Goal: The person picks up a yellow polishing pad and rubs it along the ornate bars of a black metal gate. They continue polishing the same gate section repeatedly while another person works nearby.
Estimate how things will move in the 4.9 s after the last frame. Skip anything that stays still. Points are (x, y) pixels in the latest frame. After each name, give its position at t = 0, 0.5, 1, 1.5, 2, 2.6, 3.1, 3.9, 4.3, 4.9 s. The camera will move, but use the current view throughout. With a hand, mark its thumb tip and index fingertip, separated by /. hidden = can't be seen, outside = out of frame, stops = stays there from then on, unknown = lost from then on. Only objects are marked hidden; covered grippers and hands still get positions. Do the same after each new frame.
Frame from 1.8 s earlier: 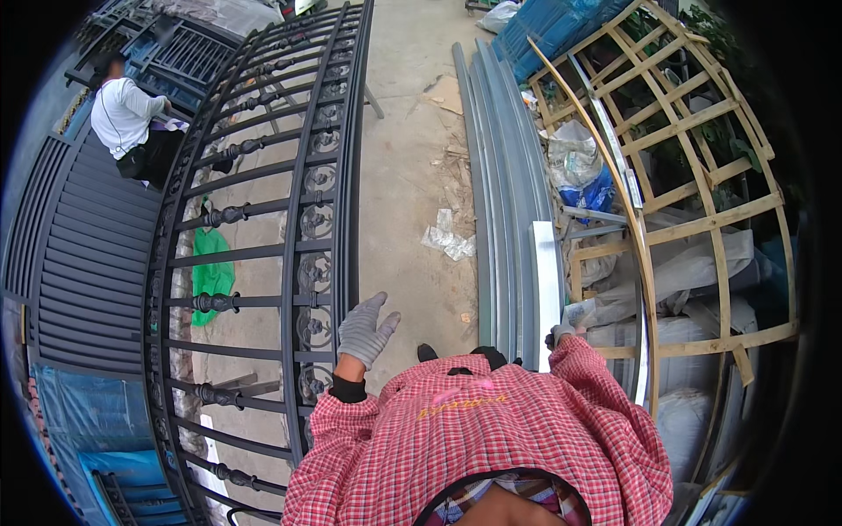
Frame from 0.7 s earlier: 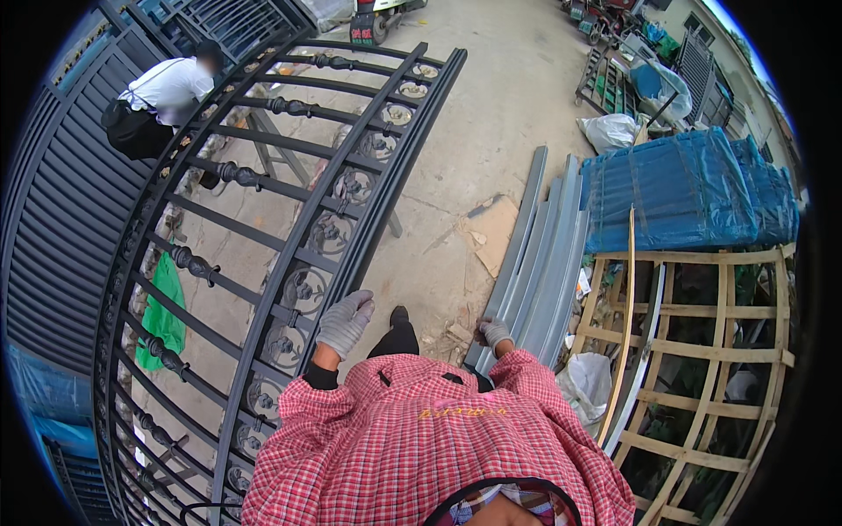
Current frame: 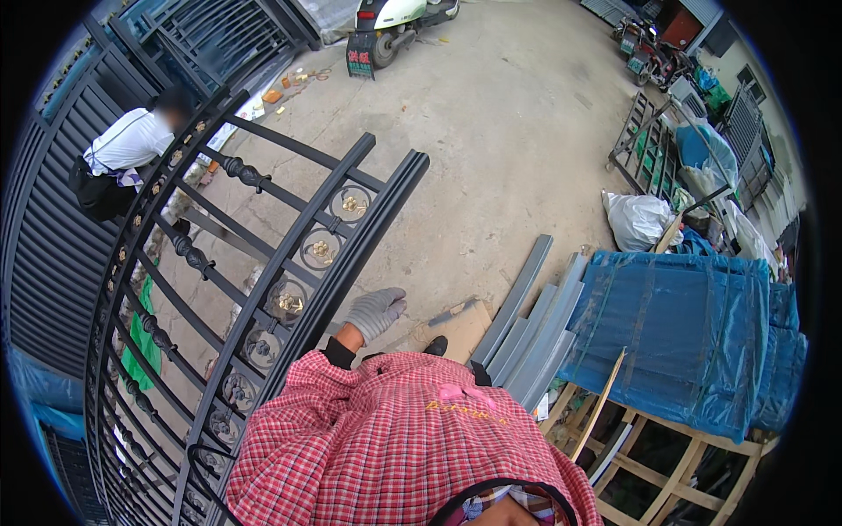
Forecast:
gold paint-covered cardboard palette: (272, 95) (272, 95) (272, 95) (272, 95) (272, 95) (272, 95) (272, 95) (279, 97) (265, 88) (247, 73)
pale yellow sponge pad: hidden hidden hidden (263, 110) (263, 110) (263, 110) (263, 110) (263, 110) (270, 100) (282, 83)
left hand: (404, 303)/(400, 294) (458, 153)/(455, 153) (426, 105)/(421, 107) (396, 77)/(397, 82) (321, 58)/(321, 62) (287, 83)/(290, 88) (283, 106)/(285, 109) (288, 107)/(287, 115) (276, 102)/(276, 105) (261, 85)/(261, 92)
right hand: (512, 418)/(509, 419) (533, 188)/(530, 187) (550, 213)/(549, 213) (460, 85)/(461, 86) (388, 78)/(389, 82) (345, 70)/(346, 73) (317, 86)/(318, 88) (317, 104)/(317, 106) (301, 103)/(304, 103) (289, 86)/(288, 86)

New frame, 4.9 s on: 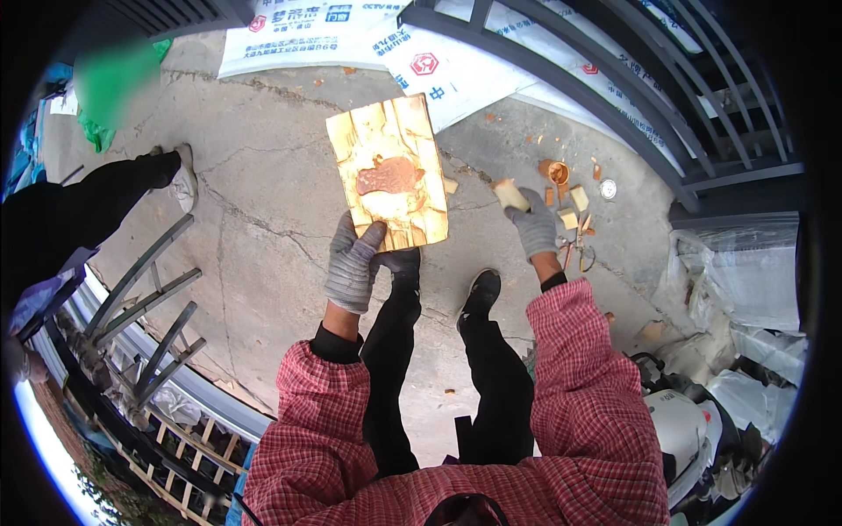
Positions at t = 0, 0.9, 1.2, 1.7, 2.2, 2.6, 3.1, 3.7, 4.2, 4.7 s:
gold paint-covered cardboard palette: (388, 172) outside outside outside outside (218, 518) (209, 507) (180, 488) (155, 470) (136, 453)
pale yellow sponge pad: (510, 196) outside outside outside (202, 522) (210, 514) (207, 507) (178, 488) (161, 467) (136, 437)
left hand: (380, 222)/(377, 205) outside outside outside outside/(246, 519) (230, 516)/(229, 506) (220, 506)/(220, 497) (194, 487)/(193, 476) (168, 467)/(169, 458) (148, 450)/(149, 441)
right hand: (509, 208)/(518, 193) outside outside outside/(197, 514) (205, 519)/(195, 511) (215, 510)/(206, 504) (211, 500)/(203, 497) (185, 481)/(177, 477) (166, 459)/(162, 456) (141, 430)/(137, 426)

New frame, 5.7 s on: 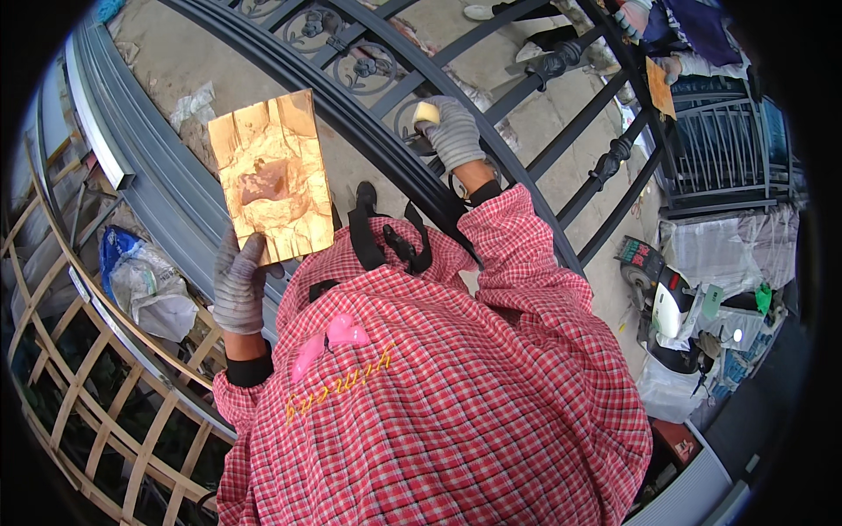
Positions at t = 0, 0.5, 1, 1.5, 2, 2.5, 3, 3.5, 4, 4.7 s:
gold paint-covered cardboard palette: (271, 178) (271, 179) (270, 185) (274, 181) (274, 184) (279, 184) (276, 182) (275, 179) (278, 177) (306, 164)
pale yellow sponge pad: (426, 114) (438, 124) (414, 136) (412, 132) (424, 140) (440, 123) (419, 131) (418, 139) (425, 119) (328, 151)
left hand: (255, 235)/(258, 212) (255, 234)/(259, 214) (259, 240)/(259, 219) (261, 237)/(263, 215) (262, 239)/(263, 217) (266, 239)/(267, 215) (263, 235)/(264, 214) (261, 234)/(263, 212) (264, 229)/(269, 209) (289, 211)/(290, 189)
right hand: (421, 123)/(428, 104) (434, 134)/(437, 112) (415, 145)/(414, 124) (412, 142)/(412, 121) (430, 147)/(424, 126) (433, 130)/(440, 114) (420, 138)/(421, 119) (421, 143)/(418, 126) (423, 131)/(427, 111) (328, 167)/(321, 138)

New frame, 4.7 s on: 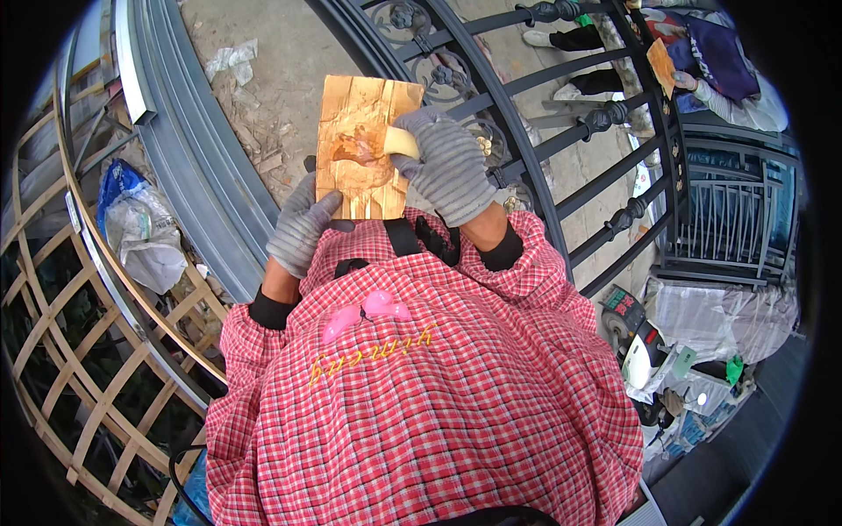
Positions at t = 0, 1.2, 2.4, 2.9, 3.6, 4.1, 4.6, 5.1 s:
gold paint-covered cardboard palette: (367, 147) (301, 137) (301, 137) (297, 138) (297, 136) (302, 121) (308, 97) (271, 75)
pale yellow sponge pad: (400, 142) (456, 81) (442, 91) (464, 73) (454, 83) (459, 78) (325, 92) (432, 39)
left hand: (339, 192)/(339, 168) (288, 186)/(289, 166) (286, 185)/(288, 167) (284, 186)/(285, 169) (283, 183)/(285, 166) (284, 166)/(288, 148) (279, 138)/(286, 121) (245, 117)/(255, 103)
right hand: (394, 158)/(397, 127) (442, 73)/(452, 65) (443, 97)/(444, 64) (452, 76)/(461, 66) (448, 95)/(449, 75) (448, 79)/(455, 67) (323, 102)/(323, 75) (418, 47)/(432, 29)

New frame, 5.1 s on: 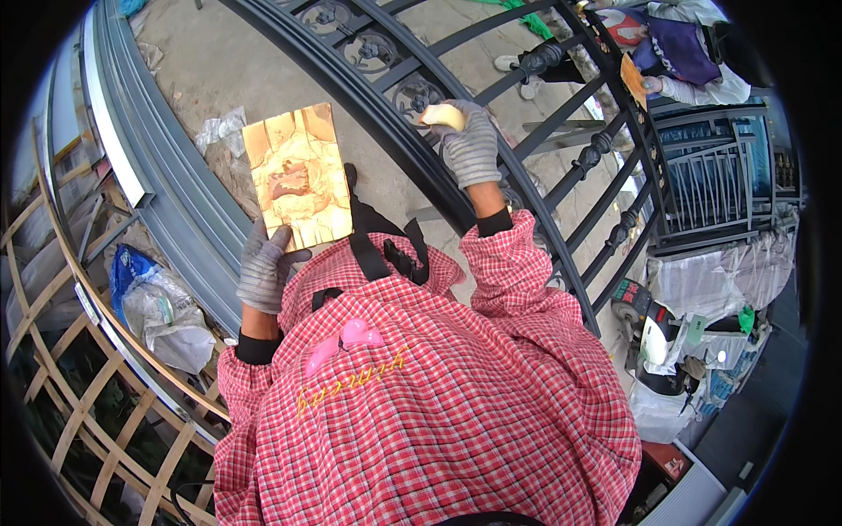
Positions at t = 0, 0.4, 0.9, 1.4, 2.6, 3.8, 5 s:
gold paint-covered cardboard palette: (297, 178) (271, 158) (272, 151) hidden (273, 153) (258, 152) (258, 152)
pale yellow sponge pad: (442, 117) (421, 104) (425, 111) (412, 109) (433, 107) (370, 84) (392, 66)
left hand: (285, 227)/(285, 206) (261, 207)/(262, 188) (262, 197)/(263, 180) unknown
right hand: (431, 127)/(441, 106) (416, 112)/(424, 97) (418, 118)/(424, 102) (411, 115)/(416, 95) (426, 115)/(429, 101) (372, 88)/(369, 71) (385, 75)/(390, 61)

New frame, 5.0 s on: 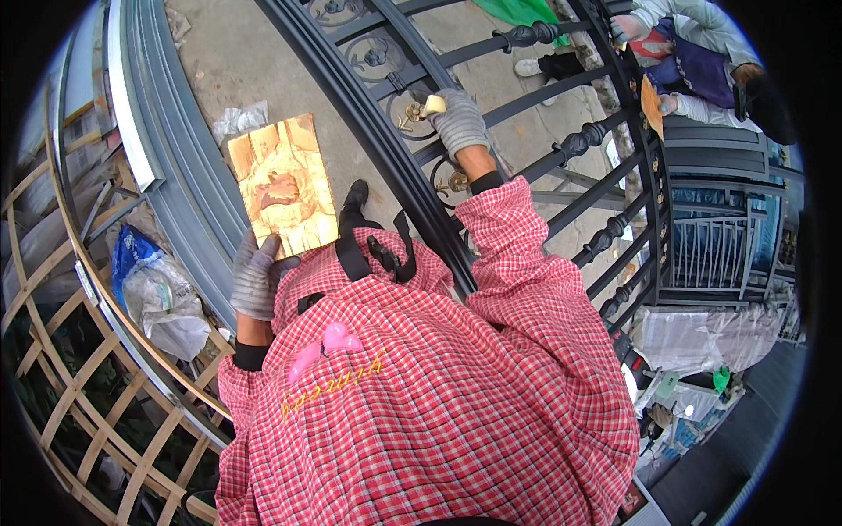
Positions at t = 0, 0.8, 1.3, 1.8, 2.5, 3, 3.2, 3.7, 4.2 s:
gold paint-covered cardboard palette: (283, 187) (285, 188) (291, 176) (310, 149) (259, 95) (253, 99) stops
pale yellow sponge pad: (434, 105) (428, 118) (412, 130) (360, 134) (396, 62) (387, 75) (399, 61) (374, 70) (374, 75)
left hand: (275, 237)/(274, 214) (276, 236)/(276, 215) (277, 224)/(278, 206) (285, 193)/(290, 176) (235, 136)/(242, 120) (229, 137)/(239, 126) (230, 141)/(239, 129) stops
right hand: (426, 113)/(433, 99) (425, 124)/(424, 107) (412, 133)/(409, 115) (360, 146)/(362, 113) (391, 70)/(401, 53) (389, 77)/(395, 58) (392, 70)/(399, 58) (372, 75)/(376, 61) (376, 80)/(380, 66)

